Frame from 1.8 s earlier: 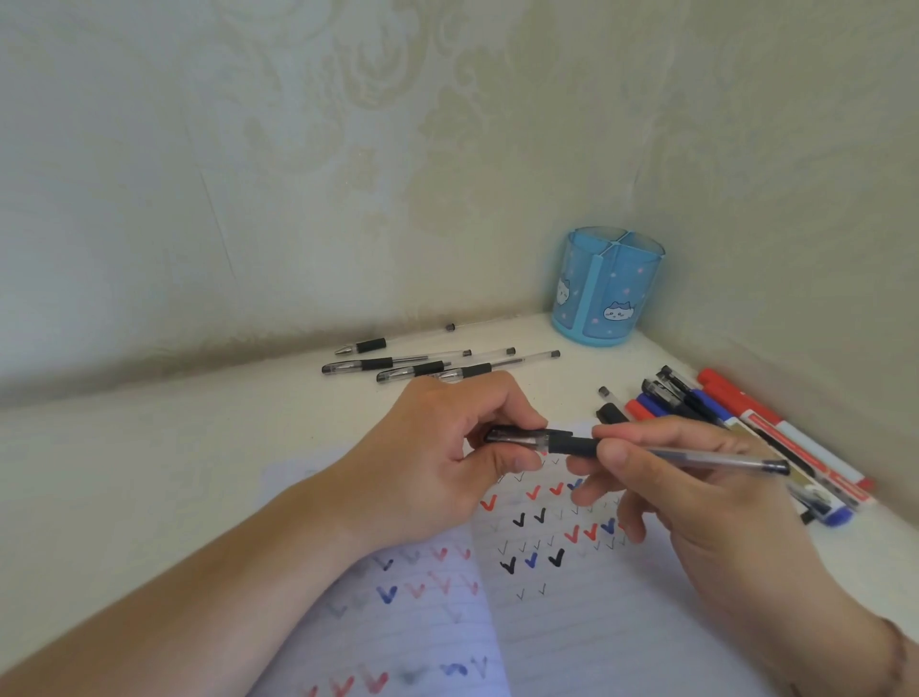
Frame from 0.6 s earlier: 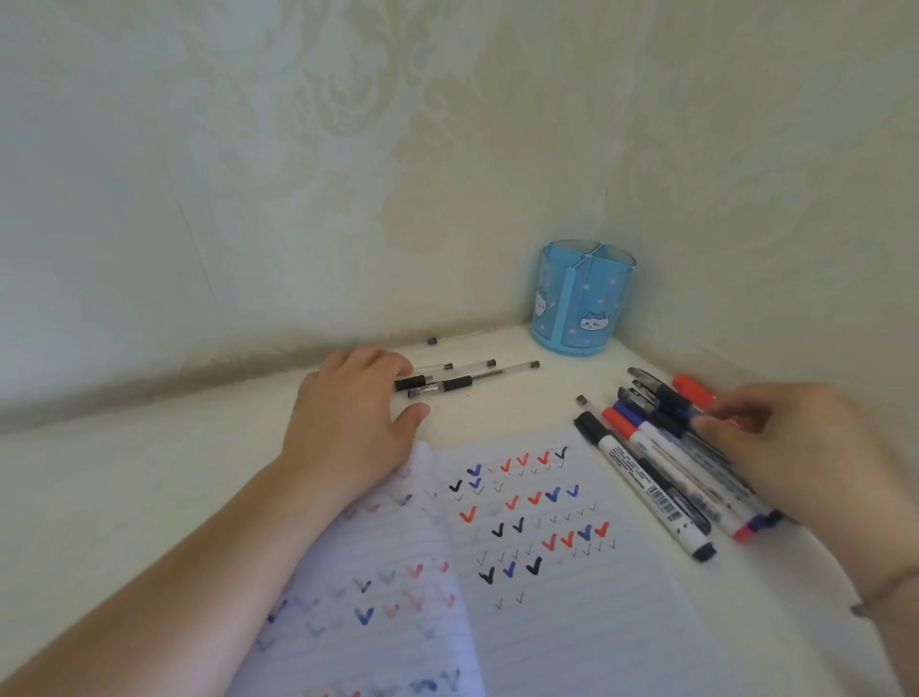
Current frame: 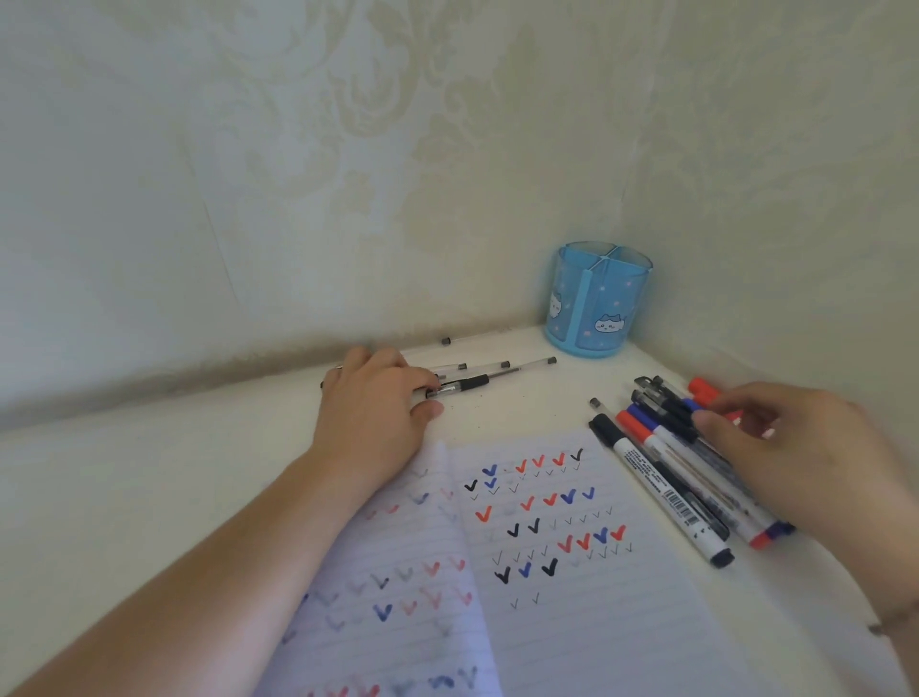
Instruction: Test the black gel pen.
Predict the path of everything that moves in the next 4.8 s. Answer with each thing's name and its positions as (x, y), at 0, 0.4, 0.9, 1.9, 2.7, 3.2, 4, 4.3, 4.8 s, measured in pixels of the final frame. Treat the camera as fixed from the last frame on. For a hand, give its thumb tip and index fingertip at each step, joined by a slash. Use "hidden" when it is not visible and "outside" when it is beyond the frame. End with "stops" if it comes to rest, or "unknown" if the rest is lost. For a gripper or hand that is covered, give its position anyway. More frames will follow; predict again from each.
black gel pen: (490, 377) (511, 363) (613, 438) (660, 510) (655, 510) (679, 456) (640, 450) (649, 426) (690, 377)
left hand: (439, 394)/(439, 372) (431, 358)/(445, 365) (549, 450)/(556, 441) (513, 441)/(545, 406) (523, 476)/(534, 447) (519, 442)/(520, 411) (543, 458)/(546, 432) (564, 470)/(558, 425) (482, 407)/(474, 381)
right hand: (695, 413)/(705, 421) (637, 412)/(644, 415) (650, 437)/(614, 436) (547, 522)/(608, 542) (553, 524)/(623, 547) (611, 441)/(629, 443) (598, 457)/(587, 445) (605, 452)/(583, 422) (679, 389)/(685, 385)

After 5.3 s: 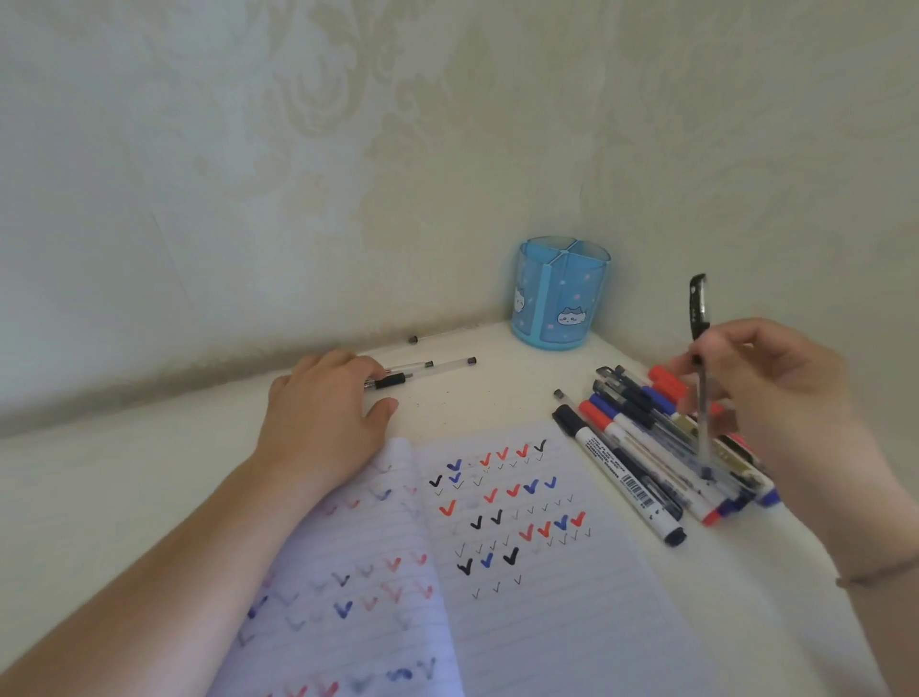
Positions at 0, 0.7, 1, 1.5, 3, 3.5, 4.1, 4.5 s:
black gel pen: (702, 377) (660, 404) hidden hidden hidden hidden hidden hidden
black gel pen: (409, 375) (405, 376) (451, 337) (556, 450) (607, 452) (602, 482) (602, 482) (627, 439)
left hand: (390, 394)/(382, 369) (370, 390)/(378, 381) (410, 360)/(425, 357) (513, 447)/(523, 452) (505, 437)/(512, 428) (472, 449)/(488, 412) (484, 458)/(498, 428) (487, 453)/(485, 438)
right hand: (712, 330)/(692, 348) (654, 415)/(650, 402) (603, 391)/(616, 362) (534, 467)/(555, 458) (566, 451)/(553, 433) (530, 500)/(600, 516) (552, 502)/(605, 508) (570, 436)/(582, 438)

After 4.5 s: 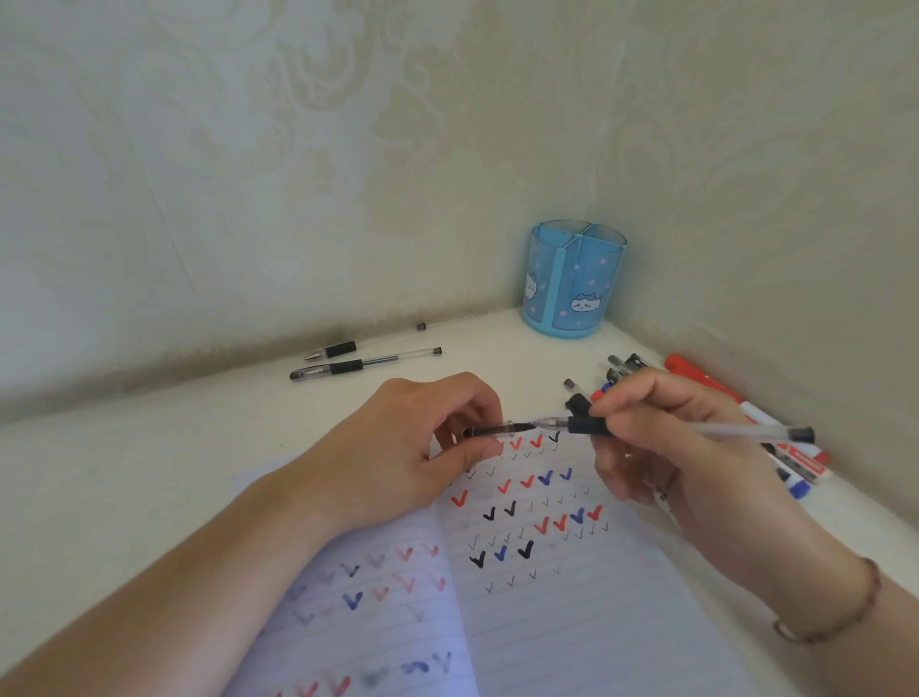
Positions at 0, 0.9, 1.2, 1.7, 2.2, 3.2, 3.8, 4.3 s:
black gel pen: (672, 428) (688, 427) (660, 460) (652, 466) (664, 457) (615, 423) (615, 417) (564, 446)
left hand: (501, 444)/(500, 427) (495, 434)/(503, 424) (482, 467)/(478, 464) (483, 472)/(482, 468) (483, 474)/(481, 470) (513, 430)/(518, 418) (514, 419)/(518, 411) (517, 429)/(521, 409)
right hand: (592, 426)/(605, 428) (608, 435)/(623, 445) (558, 471)/(646, 489) (572, 486)/(634, 501) (594, 481)/(651, 489) (591, 429)/(576, 418) (610, 406)/(578, 397) (577, 465)/(574, 457)

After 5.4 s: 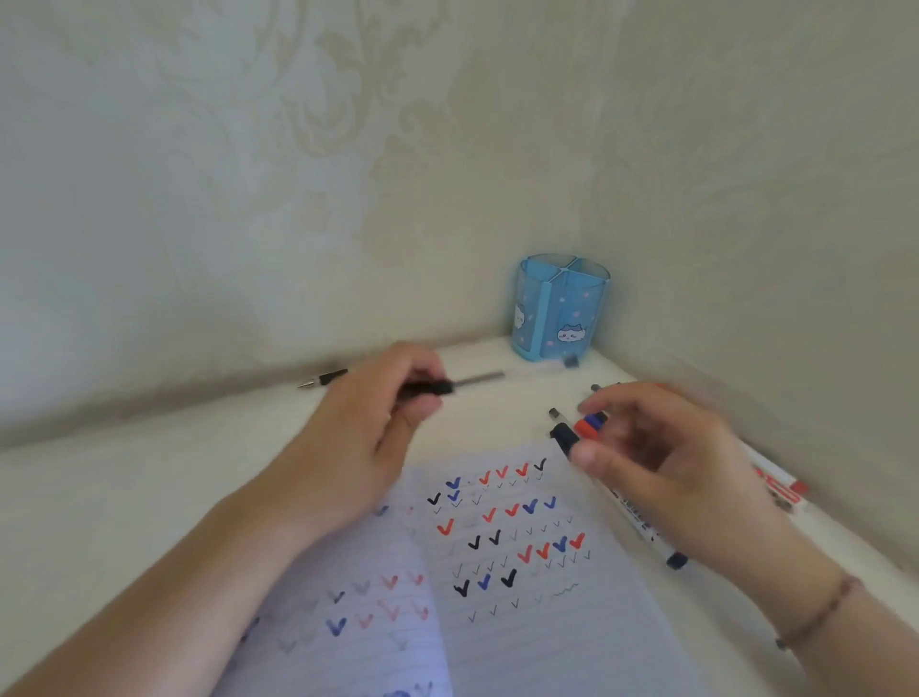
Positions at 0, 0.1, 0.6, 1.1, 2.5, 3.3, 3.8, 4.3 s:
black gel pen: (462, 382) (525, 445) (555, 497) (654, 463) (643, 463) (583, 475) (542, 474) (691, 444)
left hand: (437, 391)/(451, 377) (493, 447)/(505, 436) (504, 489)/(509, 497) (448, 429)/(486, 400) (481, 455)/(508, 400) (503, 468)/(524, 420) (497, 466)/(511, 402) (349, 400)/(338, 372)
right hand: (568, 446)/(582, 420) (559, 487)/(576, 445) (549, 495)/(577, 497) (577, 466)/(606, 475) (600, 467)/(590, 450) (549, 489)/(548, 476) (555, 481)/(541, 451) (683, 436)/(698, 446)

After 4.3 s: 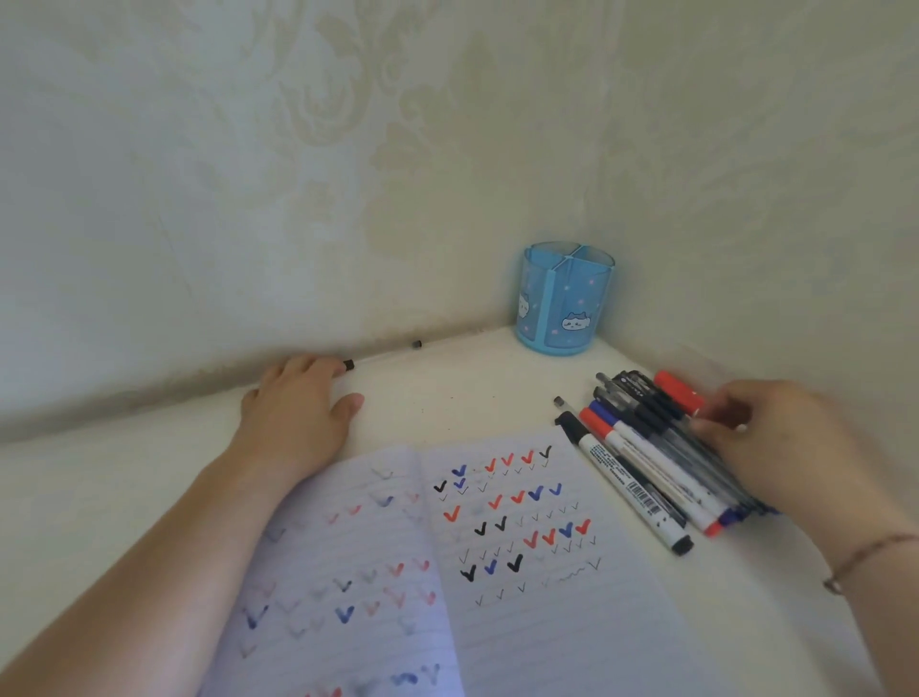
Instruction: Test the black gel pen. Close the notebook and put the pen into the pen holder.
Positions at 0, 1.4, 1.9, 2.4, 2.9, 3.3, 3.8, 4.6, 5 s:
capless black gel pen: (363, 361) (672, 470) (628, 468) (578, 389) outside hidden hidden hidden hidden
blue and white notebook: (444, 583) (444, 583) (444, 583) (444, 583) (444, 583) (444, 583) (444, 583) (443, 615) (566, 602)
left hand: (355, 391)/(342, 364) (488, 490)/(494, 462) (448, 443)/(455, 421) (247, 472)/(262, 433) outside outside outside (327, 399)/(303, 454) (587, 547)/(588, 487)
right hand: (689, 424)/(704, 433) (618, 467)/(680, 489) (551, 493)/(623, 519) (576, 391)/(597, 455) outside outside unknown

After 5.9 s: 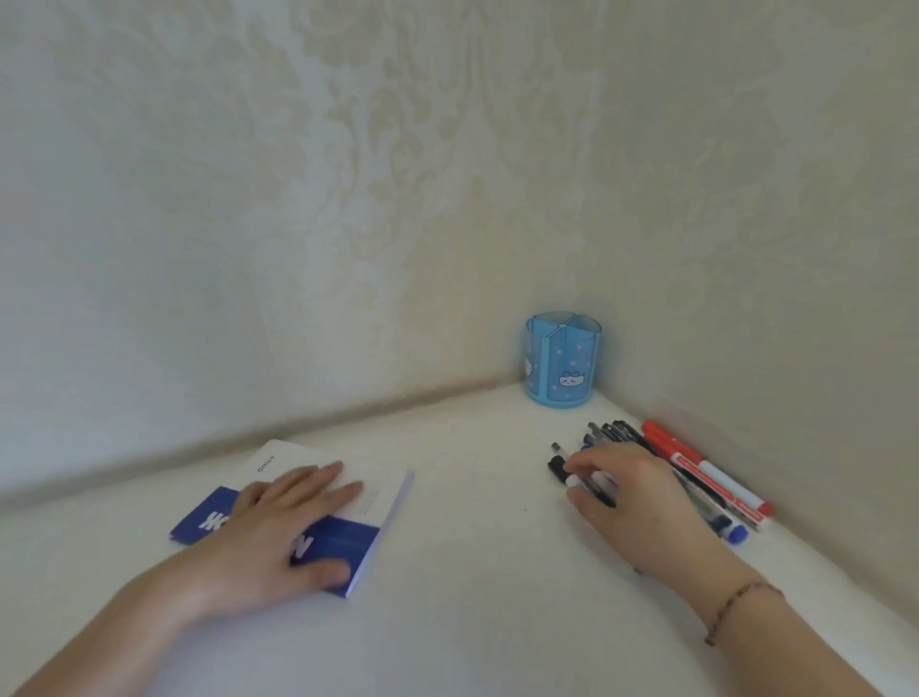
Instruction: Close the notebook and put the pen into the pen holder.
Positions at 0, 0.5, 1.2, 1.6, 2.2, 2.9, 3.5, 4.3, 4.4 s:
blue and white notebook: (294, 517) (306, 469) stops
blue pen holder: (561, 359) (553, 357) (475, 467) (477, 466) (508, 490) stops
white marker with black cap: (570, 480) (570, 480) (570, 480) (570, 480) (574, 405) (556, 448) stops
left hand: (356, 570)/(364, 487) (393, 469)/(363, 424) (418, 368)/(457, 377) (457, 397)/(478, 387) (479, 427)/(511, 405) (450, 406)/(489, 399) (449, 406)/(486, 399) (465, 421)/(480, 406) (472, 426)/(488, 411)
right hand: (570, 491)/(562, 471) (558, 363)/(567, 346) (490, 488)/(499, 473) (547, 475)/(563, 447) (582, 403)/(628, 349) (674, 467)/(662, 469) (688, 473)/(672, 474) (593, 487)/(613, 492) (587, 490)/(610, 493)

